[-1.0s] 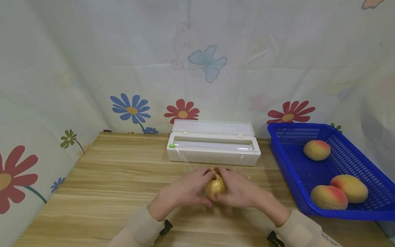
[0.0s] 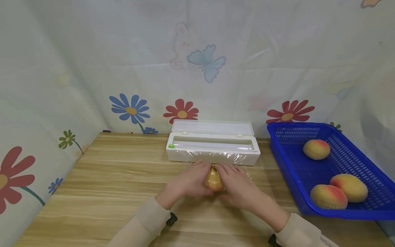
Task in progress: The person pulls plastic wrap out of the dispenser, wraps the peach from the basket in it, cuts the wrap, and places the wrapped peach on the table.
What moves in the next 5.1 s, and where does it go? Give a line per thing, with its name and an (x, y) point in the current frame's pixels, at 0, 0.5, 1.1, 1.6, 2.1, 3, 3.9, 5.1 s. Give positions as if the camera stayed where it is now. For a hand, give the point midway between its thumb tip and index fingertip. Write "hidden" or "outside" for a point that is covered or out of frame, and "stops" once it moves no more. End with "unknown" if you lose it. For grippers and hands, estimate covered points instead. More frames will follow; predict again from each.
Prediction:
yellow and red peach: (214, 179) (215, 173) (213, 168) (213, 165) (214, 163) (214, 160) (212, 161) (211, 164)
left hand: (217, 178) (218, 170) (214, 162) (216, 158) (215, 161) (217, 158) (215, 160) (213, 163)
right hand: (218, 180) (220, 173) (217, 168) (217, 165) (216, 161) (213, 156) (214, 161) (213, 165)

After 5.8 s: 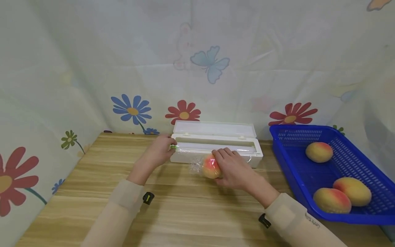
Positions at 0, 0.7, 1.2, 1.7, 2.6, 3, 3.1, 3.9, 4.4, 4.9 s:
green slide cutter: (173, 147) (174, 147) (175, 148) (178, 148) (185, 148) (187, 148) (188, 148) (192, 149) (197, 149) (198, 150)
left hand: (179, 147) (180, 147) (180, 147) (183, 147) (190, 148) (192, 148) (192, 148) (196, 148) (201, 149) (203, 149)

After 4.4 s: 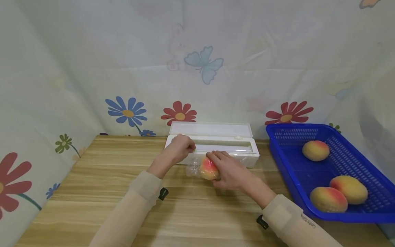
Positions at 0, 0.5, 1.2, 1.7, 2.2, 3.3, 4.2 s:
green slide cutter: (193, 150) (194, 151) (196, 151) (197, 151) (199, 151) (204, 152) (204, 151)
left hand: (197, 150) (199, 150) (200, 149) (200, 149) (203, 149) (207, 150) (207, 149)

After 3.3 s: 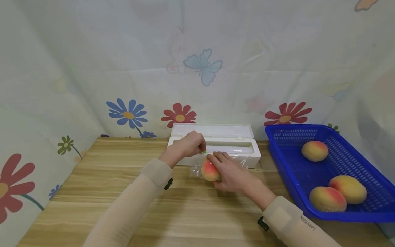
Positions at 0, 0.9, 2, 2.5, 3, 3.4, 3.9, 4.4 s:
green slide cutter: (204, 152) (204, 152) (217, 153) (218, 152) (220, 153) (222, 153) stops
left hand: (207, 151) (206, 150) (219, 150) (220, 150) (220, 149) (222, 148) (225, 149) (227, 150)

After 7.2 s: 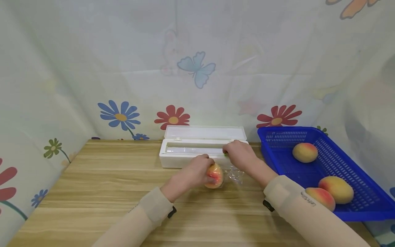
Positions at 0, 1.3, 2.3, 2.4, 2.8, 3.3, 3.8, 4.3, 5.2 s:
clear plastic wrap sheet: (223, 174) (224, 172) (224, 172) (224, 172) (224, 172) (225, 171) (226, 174) (226, 175) (213, 174)
green slide cutter: (226, 154) (241, 153) (242, 154) (243, 154) hidden hidden hidden hidden (250, 156)
right hand: (230, 153) (246, 152) (244, 153) (244, 153) (248, 152) (249, 151) (249, 151) (249, 147) (222, 162)

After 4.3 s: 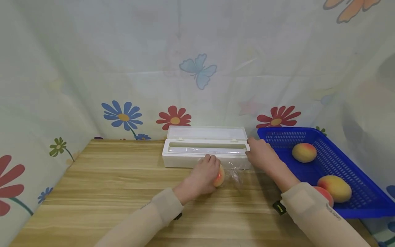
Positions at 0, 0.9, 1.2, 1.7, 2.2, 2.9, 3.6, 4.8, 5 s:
yellow and red peach: (216, 175) (210, 173) (207, 168) (205, 164) (206, 163) (209, 165) (211, 164) (227, 155) (228, 155)
clear plastic wrap sheet: (226, 174) (214, 172) (211, 167) (212, 158) (211, 157) (210, 161) (211, 160) (217, 156) (217, 156)
left hand: (218, 173) (214, 177) (212, 171) (208, 159) (209, 157) (212, 159) (212, 159) (212, 161) (212, 167)
right hand: (249, 147) (222, 161) (221, 159) (218, 159) (216, 155) (215, 152) (213, 156) (231, 145) (232, 145)

